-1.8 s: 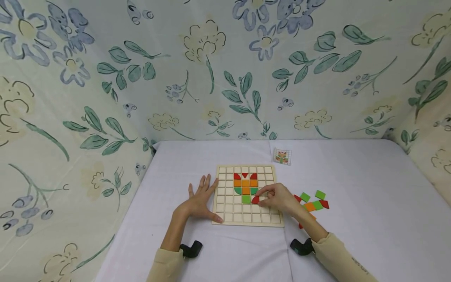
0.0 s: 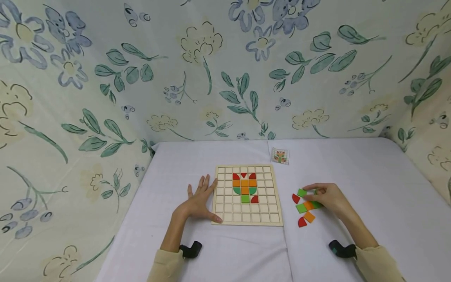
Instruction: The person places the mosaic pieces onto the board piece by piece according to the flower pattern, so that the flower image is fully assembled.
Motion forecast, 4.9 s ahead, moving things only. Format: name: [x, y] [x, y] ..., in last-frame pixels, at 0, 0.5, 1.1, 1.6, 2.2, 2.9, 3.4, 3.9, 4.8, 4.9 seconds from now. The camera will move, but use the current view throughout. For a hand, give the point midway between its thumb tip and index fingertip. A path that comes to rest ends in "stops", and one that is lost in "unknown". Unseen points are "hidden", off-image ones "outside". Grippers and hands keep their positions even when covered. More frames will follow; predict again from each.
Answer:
green square tile: [302, 193] [302, 191] [275, 193] [263, 199] stops
right hand: [309, 195] [310, 194] [282, 194] [270, 199] [269, 199] [314, 191] [327, 198] [331, 204] [328, 199] [327, 199]

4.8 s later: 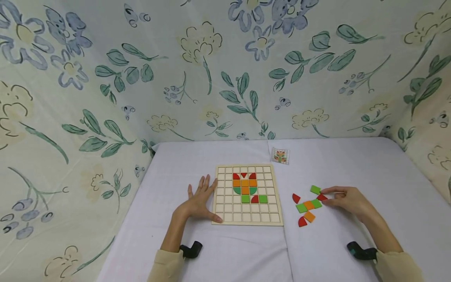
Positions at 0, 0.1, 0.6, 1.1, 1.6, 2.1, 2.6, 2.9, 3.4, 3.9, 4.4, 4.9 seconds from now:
red quarter-circle tile: [322, 197] [322, 197] [321, 194] [321, 194] [317, 192] [318, 192] [313, 190] [290, 196] [268, 206] [264, 207] stops
right hand: [328, 198] [327, 198] [324, 195] [325, 194] [323, 193] [321, 193] [315, 191] [292, 198] [271, 208] [269, 208] [268, 207] [279, 201]

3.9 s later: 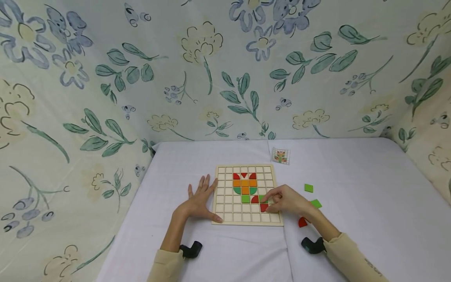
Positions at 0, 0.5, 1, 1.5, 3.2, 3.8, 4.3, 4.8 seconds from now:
right hand: [269, 208] [268, 208] [279, 201] [305, 199] [317, 217] stops

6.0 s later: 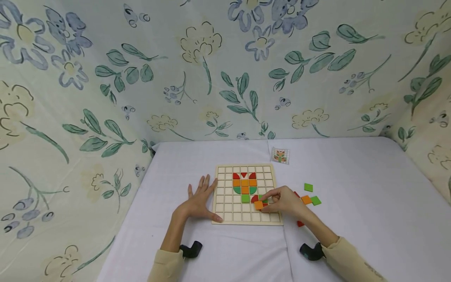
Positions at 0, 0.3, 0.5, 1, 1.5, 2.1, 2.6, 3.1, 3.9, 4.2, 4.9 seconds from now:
green square tile: [299, 204] [299, 204] [299, 204] [299, 204] [299, 204] [299, 204] [299, 204] [298, 204] [296, 204] [296, 204] [287, 199]
right hand: [265, 207] [262, 208] [263, 208] [262, 208] [262, 209] [282, 200] [301, 201] [305, 206] [303, 206] [303, 206] [295, 200]

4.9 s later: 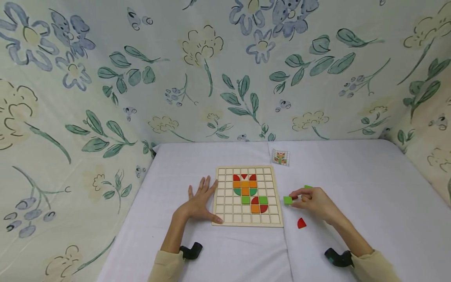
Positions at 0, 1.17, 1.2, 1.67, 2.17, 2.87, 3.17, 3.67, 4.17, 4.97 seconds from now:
green square tile: [288, 201] [248, 209] stops
red quarter-circle tile: [301, 223] [301, 223] [301, 223] [301, 223] [301, 223] [301, 223] [301, 223] [302, 223] [301, 216] [301, 205]
right hand: [295, 202] [253, 211] [254, 210] [252, 211] [251, 210] [278, 202] [294, 202] [304, 215] [305, 215] [306, 208]

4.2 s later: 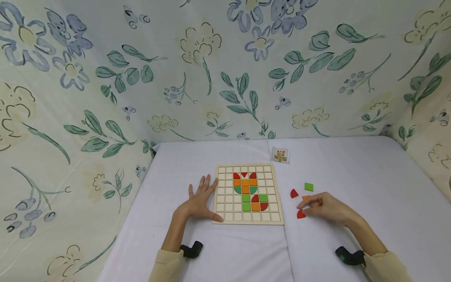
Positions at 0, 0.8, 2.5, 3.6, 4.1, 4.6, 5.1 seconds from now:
red quarter-circle tile: [301, 214] [301, 203] [299, 202] [240, 198] [238, 198] stops
right hand: [306, 213] [306, 206] [302, 204] [243, 200] stops

